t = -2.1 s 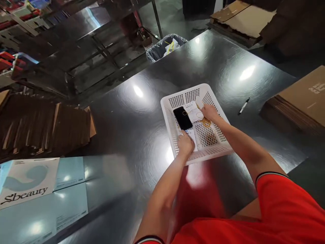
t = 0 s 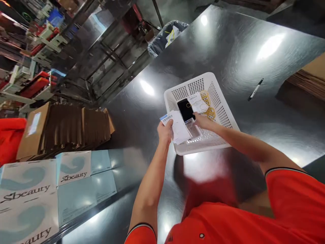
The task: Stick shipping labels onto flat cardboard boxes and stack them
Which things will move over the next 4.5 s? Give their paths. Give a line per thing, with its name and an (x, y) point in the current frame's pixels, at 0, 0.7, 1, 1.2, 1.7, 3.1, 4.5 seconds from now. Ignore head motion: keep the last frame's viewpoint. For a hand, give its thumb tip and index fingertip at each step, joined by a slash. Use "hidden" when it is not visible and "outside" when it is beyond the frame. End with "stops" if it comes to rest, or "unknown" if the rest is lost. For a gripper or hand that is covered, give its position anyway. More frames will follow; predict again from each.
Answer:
stack of white shipping labels: (176, 127) (170, 131) (168, 133) (159, 137) (179, 135) (163, 112) (203, 131)
right hand: (196, 122)/(194, 116) (183, 122)/(182, 122) (174, 120)/(177, 123) (186, 128)/(189, 117) (188, 117)/(185, 116) (184, 126)/(184, 129) (203, 99)/(196, 105)

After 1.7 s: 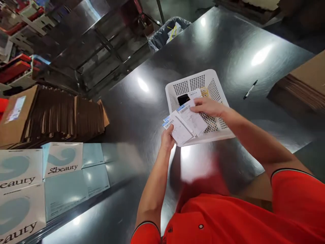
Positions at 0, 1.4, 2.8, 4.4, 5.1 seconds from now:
stack of white shipping labels: (180, 127) (165, 104) (204, 124) (194, 118) (200, 100)
left hand: (174, 123)/(175, 122) (156, 103)/(156, 98) (203, 117)/(201, 117) (192, 108)/(190, 108) (195, 98)/(196, 98)
right hand: (191, 109)/(187, 109) (185, 119)/(185, 122) (205, 93)/(197, 99) (195, 112)/(194, 114) (204, 97)/(202, 98)

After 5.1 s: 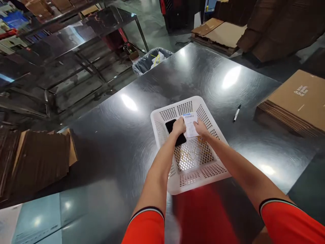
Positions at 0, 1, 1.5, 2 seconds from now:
stack of white shipping labels: (190, 125) (184, 125) (184, 139) outside
left hand: (185, 122)/(186, 122) (188, 131)/(191, 130) (177, 133)/(176, 131) outside/(191, 233)
right hand: (194, 122)/(192, 122) (188, 122)/(189, 119) (184, 138)/(179, 127) (198, 243)/(190, 238)

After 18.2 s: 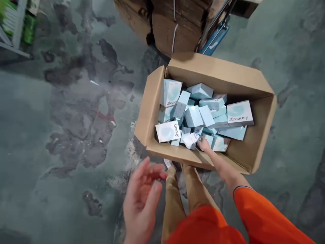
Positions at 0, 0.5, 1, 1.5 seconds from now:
stack of white shipping labels: (190, 140) (191, 141) (87, 141) outside
right hand: (199, 141)/(200, 137) (196, 138)/(196, 142) (90, 139)/(98, 132) outside

